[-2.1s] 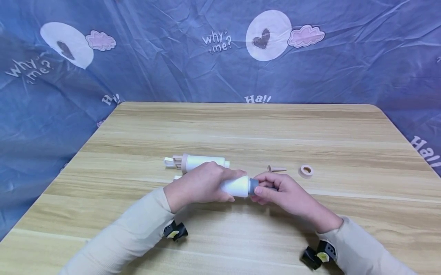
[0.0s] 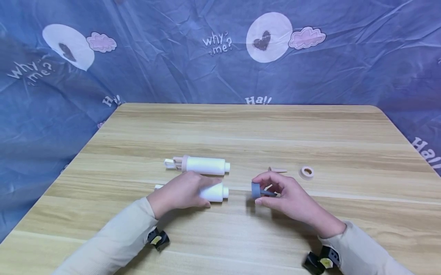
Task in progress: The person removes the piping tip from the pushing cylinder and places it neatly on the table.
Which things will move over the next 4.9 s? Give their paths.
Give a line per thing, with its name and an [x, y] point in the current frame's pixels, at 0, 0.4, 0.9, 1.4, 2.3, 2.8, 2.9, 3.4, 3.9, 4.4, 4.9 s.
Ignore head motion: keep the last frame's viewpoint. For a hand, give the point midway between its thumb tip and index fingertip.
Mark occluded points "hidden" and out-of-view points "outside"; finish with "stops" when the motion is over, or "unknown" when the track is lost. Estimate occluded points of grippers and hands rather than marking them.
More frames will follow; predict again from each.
white pushing cylinder with gray-blue cap: [202, 192] [203, 193] [203, 193] [190, 192] stops
gray-blue piping tip: [267, 193] [268, 194] [268, 195] [266, 193] [264, 192] [258, 187] [259, 186] [255, 187] [244, 189] stops
left hand: [218, 196] [218, 197] [220, 197] [247, 192] [258, 193] stops
right hand: [259, 194] [259, 195] [260, 196] [260, 193] [260, 194] [273, 190] [274, 189] [267, 190] [264, 192] [264, 194] [259, 191]

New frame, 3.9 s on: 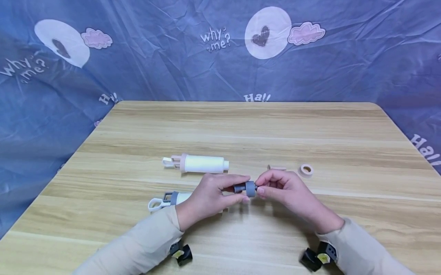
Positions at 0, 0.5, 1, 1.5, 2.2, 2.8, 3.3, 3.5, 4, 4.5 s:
gray-blue coupler ring: [251, 189] [251, 190] [251, 187] [255, 186] [289, 180] [315, 188] [314, 191] stops
gray-blue piping tip: [243, 188] [241, 189] [241, 188] [246, 186] [264, 184] [282, 195] [285, 190] [282, 188] [283, 193] [282, 193]
left hand: [254, 192] [254, 193] [254, 190] [260, 189] [277, 187] [298, 199] [299, 195] [296, 192] [296, 196] [295, 196]
right hand: [264, 191] [263, 193] [258, 190] [262, 189] [295, 178] [320, 188] [321, 190] [320, 190] stops

